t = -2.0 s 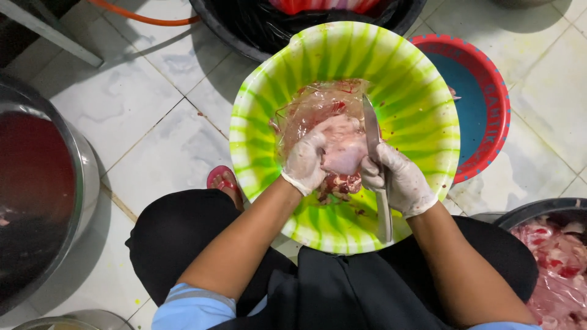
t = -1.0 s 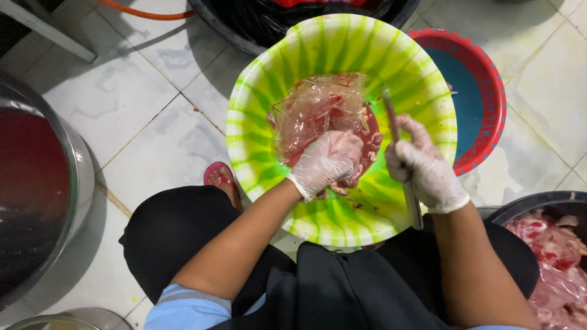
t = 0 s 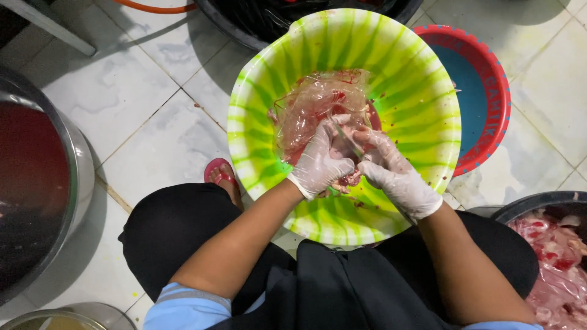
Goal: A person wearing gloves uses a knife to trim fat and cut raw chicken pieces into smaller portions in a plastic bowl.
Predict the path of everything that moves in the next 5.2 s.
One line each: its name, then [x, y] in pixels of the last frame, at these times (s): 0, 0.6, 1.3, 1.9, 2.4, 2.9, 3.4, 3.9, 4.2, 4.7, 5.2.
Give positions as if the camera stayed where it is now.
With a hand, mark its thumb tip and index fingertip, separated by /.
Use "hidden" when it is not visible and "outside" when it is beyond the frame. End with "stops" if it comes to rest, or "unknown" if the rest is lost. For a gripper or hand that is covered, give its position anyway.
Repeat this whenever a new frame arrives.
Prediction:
white-handled knife: [367, 162] [390, 163] [357, 169] [391, 143] [357, 159] [372, 152] [383, 148] [379, 147] [391, 145] [372, 165] [375, 165]
raw chicken thigh piece: [347, 140] [338, 141] [338, 137] [341, 134] [336, 131] [335, 134] [353, 145] [353, 162] [352, 162] [347, 140] [349, 141]
left hand: [352, 165]/[347, 121] [343, 155]/[340, 117] [343, 156]/[339, 119] [346, 148]/[341, 115] [340, 149]/[333, 115] [335, 143]/[324, 122] [342, 145]/[327, 128] [346, 163]/[350, 160] [356, 169]/[361, 162] [353, 151]/[354, 147] [357, 157]/[357, 142]
right hand: [357, 166]/[358, 132] [377, 152]/[377, 120] [342, 161]/[341, 127] [385, 128]/[380, 120] [345, 161]/[347, 126] [362, 135]/[362, 117] [358, 139]/[362, 129] [343, 151]/[348, 132] [376, 122]/[369, 118] [365, 172]/[363, 135] [361, 170]/[358, 137]

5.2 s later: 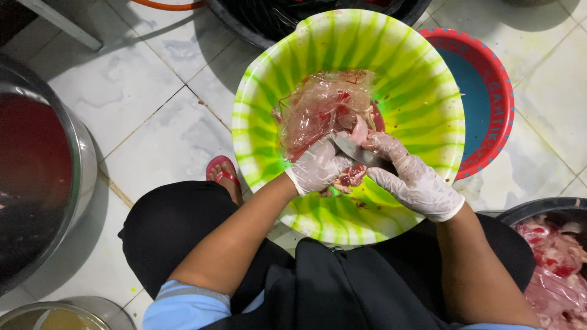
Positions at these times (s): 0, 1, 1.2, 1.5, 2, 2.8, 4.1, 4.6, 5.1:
white-handled knife: [380, 163] [379, 166] [378, 167] [378, 162] [377, 168] [374, 165] [371, 169] [367, 164] [403, 170]
raw chicken thigh piece: [354, 139] [353, 143] [353, 144] [354, 145] [354, 144] [354, 145] [349, 144] [350, 146] [353, 154]
left hand: [362, 155]/[362, 140] [358, 156]/[361, 151] [360, 163]/[362, 156] [352, 157]/[358, 154] [357, 159]/[363, 157] [357, 159]/[361, 156] [362, 156]/[362, 145] [347, 152]/[354, 148] [338, 155]/[345, 144]
right hand: [366, 168]/[363, 135] [374, 176]/[369, 142] [373, 177]/[368, 143] [372, 171]/[367, 143] [373, 182]/[369, 145] [371, 175]/[365, 146] [366, 180]/[362, 138] [357, 173]/[351, 138] [397, 133]/[395, 121]

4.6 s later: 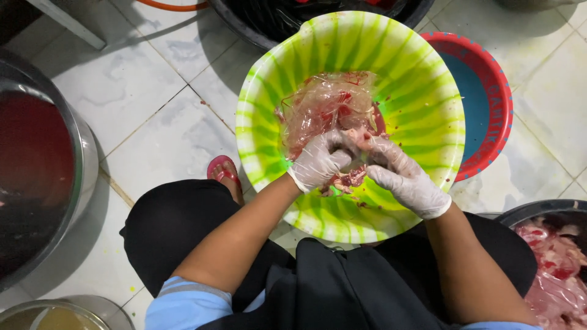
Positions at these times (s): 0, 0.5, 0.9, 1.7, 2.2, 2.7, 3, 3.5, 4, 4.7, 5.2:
white-handled knife: [371, 162] [406, 169] [407, 164] outside [468, 274] [461, 297] [464, 277] [483, 292] outside [437, 109] [397, 140]
raw chicken thigh piece: [354, 145] [356, 154] [367, 124] hidden hidden hidden hidden hidden hidden hidden hidden
clear plastic bag of chicken: hidden hidden hidden [489, 276] [489, 276] [475, 270] [478, 266] [493, 275] outside [376, 105] [356, 119]
left hand: [351, 151]/[357, 147] [341, 154]/[348, 144] [336, 114]/[355, 149] [321, 207]/[324, 176] [271, 233]/[283, 188] [276, 229]/[287, 185] [282, 228]/[291, 186] [299, 229]/[307, 190] [318, 237]/[315, 192] [342, 140]/[349, 107] [349, 126]/[360, 101]
right hand: [361, 171]/[356, 137] [400, 132]/[398, 121] [421, 134]/[402, 134] [525, 321]/[522, 320] [462, 268]/[469, 274] [469, 276]/[471, 282] [466, 268]/[460, 269] [496, 280]/[495, 287] outside [426, 82]/[431, 90] [394, 110]/[388, 121]

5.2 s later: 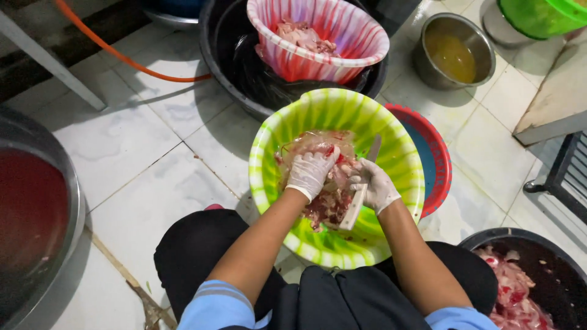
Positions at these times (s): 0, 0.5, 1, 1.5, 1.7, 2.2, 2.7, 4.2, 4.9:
white-handled knife: [363, 182] [371, 189] [367, 204] [347, 192] [327, 175] [333, 168] [379, 155] [367, 180] [332, 170]
clear plastic bag of chicken: [330, 167] [323, 174] [312, 180] [317, 176] [317, 175] [317, 175] [312, 179] [324, 162] [317, 190]
left hand: [326, 172]/[333, 154] [334, 172]/[335, 167] [322, 164]/[314, 158] [325, 173]/[325, 167] [326, 178]/[326, 170] [324, 173]/[318, 163] [324, 168]/[325, 165] [304, 137]/[303, 134] [315, 181]/[310, 177]
right hand: [359, 159]/[355, 167] [374, 184]/[366, 184] [375, 218]/[369, 203] [346, 198]/[345, 191] [337, 191]/[332, 183] [346, 184]/[337, 174] [367, 159]/[370, 151] [351, 190]/[358, 186] [316, 177]/[326, 171]

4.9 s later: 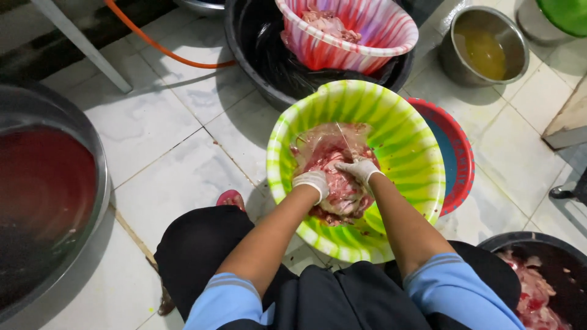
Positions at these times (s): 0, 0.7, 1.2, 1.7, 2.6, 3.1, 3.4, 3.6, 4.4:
white-handled knife: [353, 159] [348, 154] [396, 144] [428, 111] [431, 167] [424, 174] [417, 169] [405, 165] [384, 194]
clear plastic bag of chicken: [337, 179] [336, 175] [348, 163] [354, 123] [341, 136] stops
raw chicken drumstick: hidden hidden hidden hidden hidden [322, 189] [355, 180] [351, 172] [357, 169]
left hand: [337, 168]/[331, 165] [340, 161]/[325, 162] [332, 169]/[343, 165] [322, 137]/[331, 116] [310, 171]/[308, 161] [315, 202]/[321, 191] [355, 184]/[361, 182] [355, 186]/[354, 166] [344, 169]/[351, 167]
right hand: [336, 166]/[346, 161] [327, 175]/[342, 164] [373, 164]/[371, 154] [401, 119]/[411, 113] [417, 170]/[414, 169] [419, 166]/[408, 172] [427, 155]/[402, 169] [410, 158]/[391, 163] [374, 181]/[376, 154]

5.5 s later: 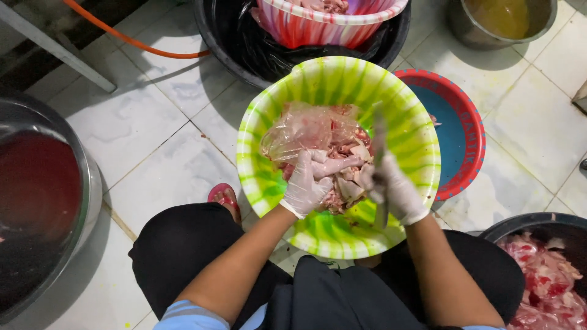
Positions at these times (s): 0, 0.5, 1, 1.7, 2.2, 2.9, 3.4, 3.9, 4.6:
white-handled knife: [380, 167] [376, 184] [448, 155] [506, 159] [472, 160] [387, 164] [378, 158] [369, 171] [403, 151]
raw chicken drumstick: [334, 166] [331, 164] [445, 140] [501, 152] hidden hidden hidden hidden hidden
raw chicken drumstick: hidden hidden hidden hidden [331, 184] [338, 176] [336, 163] [341, 163] [368, 166]
left hand: [328, 175]/[320, 157] [329, 175]/[317, 159] [333, 188]/[322, 178] [361, 183]/[362, 170] [331, 191]/[323, 180] [328, 191]/[335, 189] [322, 191]/[327, 180] [327, 188]/[329, 171] [341, 182]/[336, 170]
right hand: [386, 151]/[368, 139] [377, 151]/[366, 176] [453, 142]/[447, 126] [516, 152]/[505, 138] [473, 155]/[468, 144] [379, 153]/[372, 145] [376, 146]/[365, 149] [366, 150]/[357, 164] [379, 178]/[385, 144]

